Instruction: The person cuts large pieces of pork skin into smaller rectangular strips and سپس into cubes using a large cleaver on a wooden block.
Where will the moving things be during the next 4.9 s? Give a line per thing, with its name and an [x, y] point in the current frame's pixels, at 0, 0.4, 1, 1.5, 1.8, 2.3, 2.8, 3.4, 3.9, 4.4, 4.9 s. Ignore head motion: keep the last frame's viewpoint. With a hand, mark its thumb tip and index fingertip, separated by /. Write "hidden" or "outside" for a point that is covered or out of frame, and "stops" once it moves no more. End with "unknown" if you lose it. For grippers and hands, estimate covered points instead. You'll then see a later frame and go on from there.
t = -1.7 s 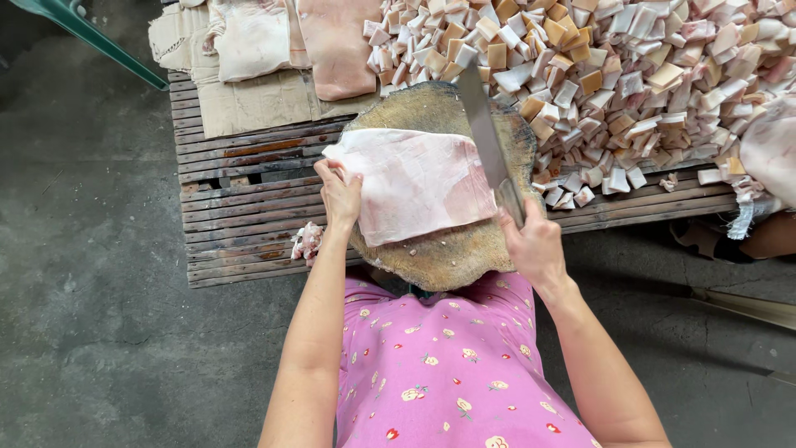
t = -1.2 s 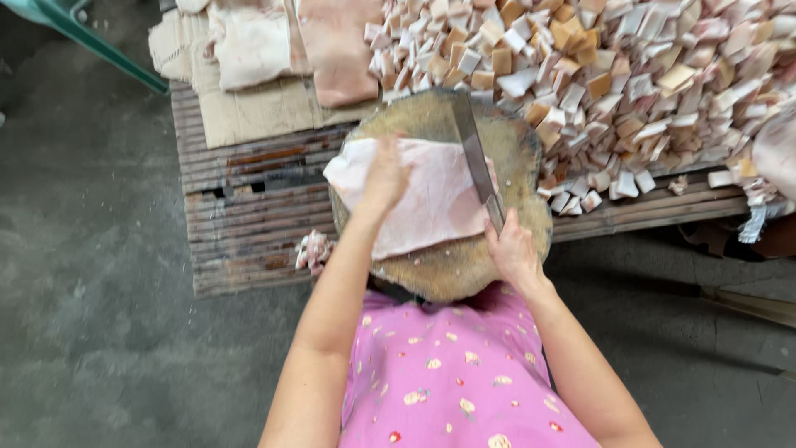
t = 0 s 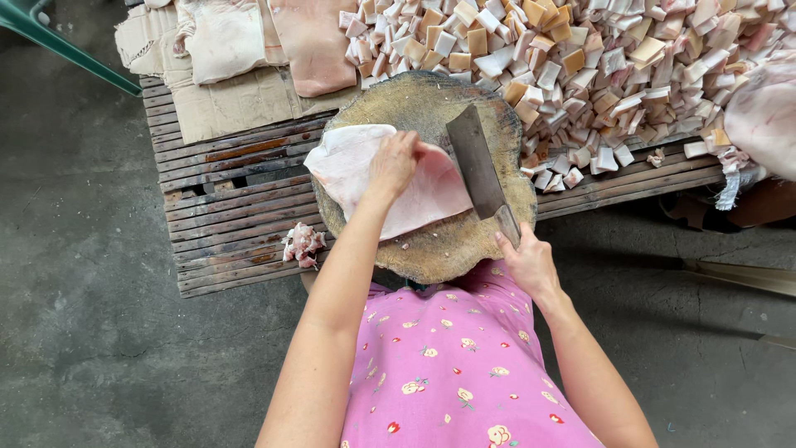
large steel cleaver: [476, 164] [451, 138] [442, 127] [442, 129] [484, 83] [457, 163] [429, 138] [421, 128] [429, 178] [420, 103] [388, 160]
pale pork skin slab: [396, 182] [400, 184] [400, 190] [393, 203] [387, 199] [383, 195] [392, 192] [375, 203] [377, 207] [375, 195] [369, 198]
left hand: [421, 151]/[417, 143] [396, 151]/[383, 133] [394, 158]/[387, 134] [405, 172]/[409, 159] [392, 175]/[399, 163] [391, 158]/[389, 144] [381, 155]/[375, 136] [378, 189]/[389, 172] [379, 186]/[384, 171] [341, 137]/[326, 95] [370, 169]/[351, 140]
right hand: [498, 235]/[510, 234] [471, 220]/[485, 216] [460, 208]/[475, 195] [466, 192]/[473, 189] [501, 209]/[519, 200] [481, 232]/[498, 236] [443, 212]/[457, 200] [452, 196]/[464, 198] [460, 246]/[479, 244] [463, 211]/[479, 210] [424, 224]/[442, 216]

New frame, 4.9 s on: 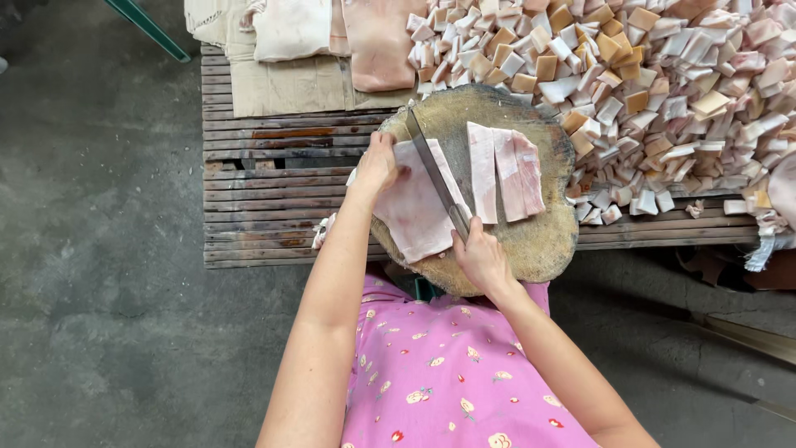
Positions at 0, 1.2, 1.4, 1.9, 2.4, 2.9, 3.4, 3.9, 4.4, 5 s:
large steel cleaver: [432, 165] [452, 195] [462, 186] [471, 82] [426, 146] [421, 126] [518, 109] [455, 179] [447, 81] [408, 124]
pale pork skin slab: [410, 199] [414, 217] [412, 208] [414, 185] [413, 183] [413, 191] [414, 209] [413, 191] [412, 174] [407, 185]
left hand: [407, 171]/[395, 139] [397, 193]/[400, 180] [401, 171]/[403, 165] [350, 126]/[343, 99] [410, 163]/[398, 133] [396, 156]/[403, 151] [394, 187]/[399, 168] [396, 153]/[396, 147] [350, 131]/[334, 107] [407, 171]/[407, 162]
right hand: [455, 235]/[473, 230] [471, 267]/[491, 261] [488, 258]/[504, 258] [488, 206]/[497, 204] [446, 220]/[465, 217] [443, 193]/[458, 185] [490, 243]/[505, 235] [480, 255]/[497, 249] [477, 203]/[492, 202] [430, 195]/[447, 192]

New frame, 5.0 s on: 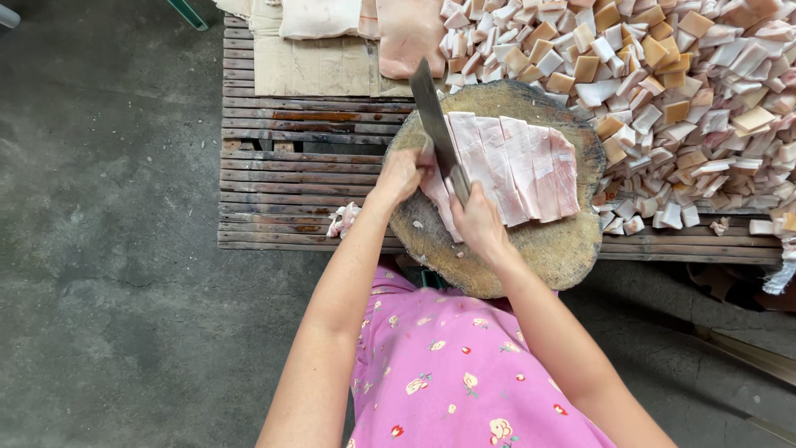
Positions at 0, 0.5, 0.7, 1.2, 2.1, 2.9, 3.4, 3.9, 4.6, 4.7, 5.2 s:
large steel cleaver: [434, 121] [454, 167] [451, 198] [450, 196] [544, 192] [504, 207] [575, 199] [617, 117] [582, 99] [537, 146] [575, 95]
pale pork skin slab: [434, 184] [427, 200] [435, 217] [436, 227] [448, 204] [424, 198] [542, 139] [500, 173] stops
pink pork skin strip: [565, 173] [565, 173] [565, 173] [565, 173] [537, 180] [491, 188] [461, 227] stops
pale pork skin strip: [544, 173] [544, 173] [544, 173] [544, 173] [524, 182] [490, 205] [506, 197] [533, 182] stops
bunch of pork skin strips: [498, 169] [498, 169] [498, 169] [498, 169] [483, 178] [447, 188] [409, 181] stops
left hand: [428, 169]/[428, 160] [405, 187]/[410, 169] [413, 196]/[414, 182] [411, 204]/[411, 188] [430, 181]/[432, 181] [409, 185]/[409, 169] [509, 136]/[502, 116] [460, 171]/[456, 159] [468, 171]/[464, 165] stops
right hand: [452, 194]/[469, 192] [486, 257]/[500, 253] [479, 278]/[496, 269] [473, 268]/[491, 260] [537, 260]/[555, 259] [507, 261]/[520, 260] [556, 270]/[565, 270] [581, 231]/[588, 234] [553, 208]/[562, 212] [534, 215]/[549, 219] [543, 206]/[552, 211]

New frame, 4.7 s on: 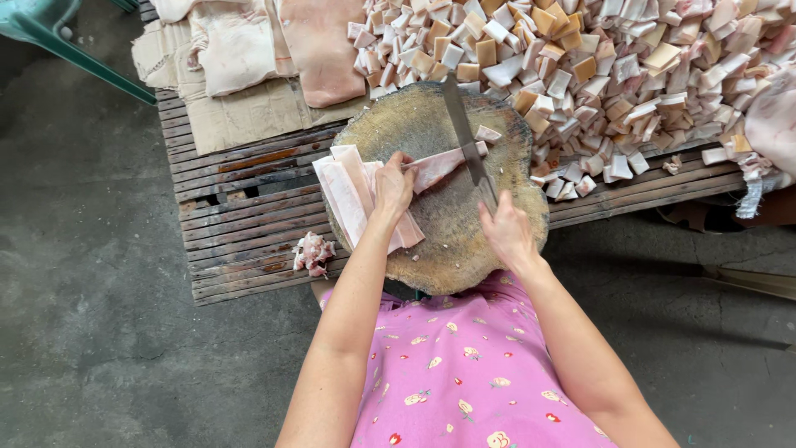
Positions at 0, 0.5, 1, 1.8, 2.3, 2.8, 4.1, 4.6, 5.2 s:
large steel cleaver: [464, 131] [481, 74] [479, 69] [441, 115] [450, 109] [455, 133] [480, 158] [451, 132] [437, 137]
pink pork skin strip: [408, 227] [408, 227] [408, 227] [408, 227] [408, 227] [388, 200] [431, 166] [423, 168] [418, 170]
left hand: [413, 166]/[409, 159] [417, 165]/[415, 161] [417, 165]/[416, 163] [416, 167]/[415, 167] [424, 187]/[420, 194] [419, 180]/[419, 182] [408, 170]/[399, 164] [405, 177]/[399, 172] [405, 175]/[401, 171]
right hand: [479, 197]/[497, 197] [482, 187]/[495, 189] [493, 189]/[507, 188] [457, 205]/[475, 202] [473, 208]/[488, 202] [475, 213]/[485, 217] [498, 229]/[511, 233] [474, 200]/[488, 202] [466, 203]/[479, 206]

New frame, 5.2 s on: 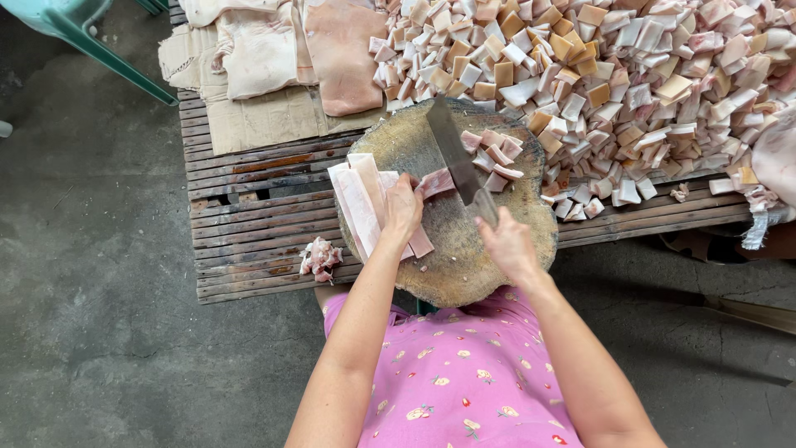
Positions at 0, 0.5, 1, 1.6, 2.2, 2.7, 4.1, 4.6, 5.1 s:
large steel cleaver: [454, 152] [443, 156] [475, 93] [465, 118] [500, 122] [531, 128] [525, 181] [483, 161] [519, 93]
pale pork skin strip: [404, 214] [404, 214] [404, 214] [404, 214] [404, 214] [404, 214] [462, 181] [455, 188] [454, 185]
left hand: [419, 187]/[415, 183] [428, 186]/[423, 183] [425, 191]/[424, 184] [438, 206]/[424, 185] [469, 146]/[445, 108] [464, 151]/[479, 133] [433, 185]/[429, 181] [419, 191]/[416, 187] [422, 194]/[420, 189]
right hand: [479, 218]/[491, 222] [465, 222]/[482, 217] [487, 223]/[498, 223] [481, 203]/[491, 202] [493, 195]/[504, 196] [528, 209]/[541, 207] [526, 250]/[536, 254] [497, 225]/[516, 223] [512, 205]/[529, 198]

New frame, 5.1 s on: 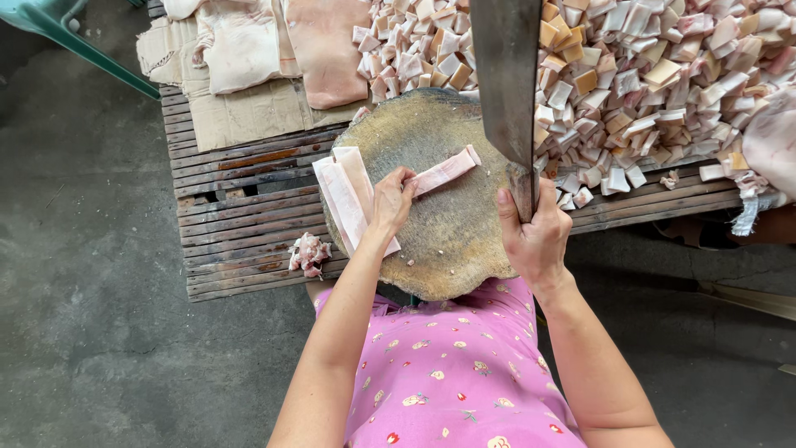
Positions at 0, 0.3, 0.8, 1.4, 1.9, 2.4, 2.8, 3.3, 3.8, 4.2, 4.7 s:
large steel cleaver: [506, 75] [482, 83] [486, 107] [499, 151] [449, 155] [523, 81] [467, 149] [446, 157] [427, 168] [459, 119] [457, 178]
pale pork skin strip: [444, 172] [439, 173] [439, 173] [442, 187] [432, 188] [439, 186] [431, 187] [433, 187] [430, 193] [429, 187] hidden
left hand: [414, 182]/[411, 178] [405, 184]/[401, 181] [408, 182]/[405, 177] [416, 190]/[411, 186] [406, 199]/[402, 196] [416, 191]/[412, 188] [418, 188]/[414, 186] [424, 185]/[420, 182] [419, 183]/[416, 174] [394, 182]/[392, 160] [363, 179]/[330, 171]
right hand: [501, 189]/[518, 182] [494, 199]/[506, 197] [502, 204]/[512, 203] [504, 220]/[504, 231] [467, 220]/[485, 217] [505, 205]/[517, 206] [486, 222]/[499, 227] [469, 230]/[483, 233] [453, 230]/[471, 226] [476, 214]/[489, 216] [483, 245]/[498, 247]

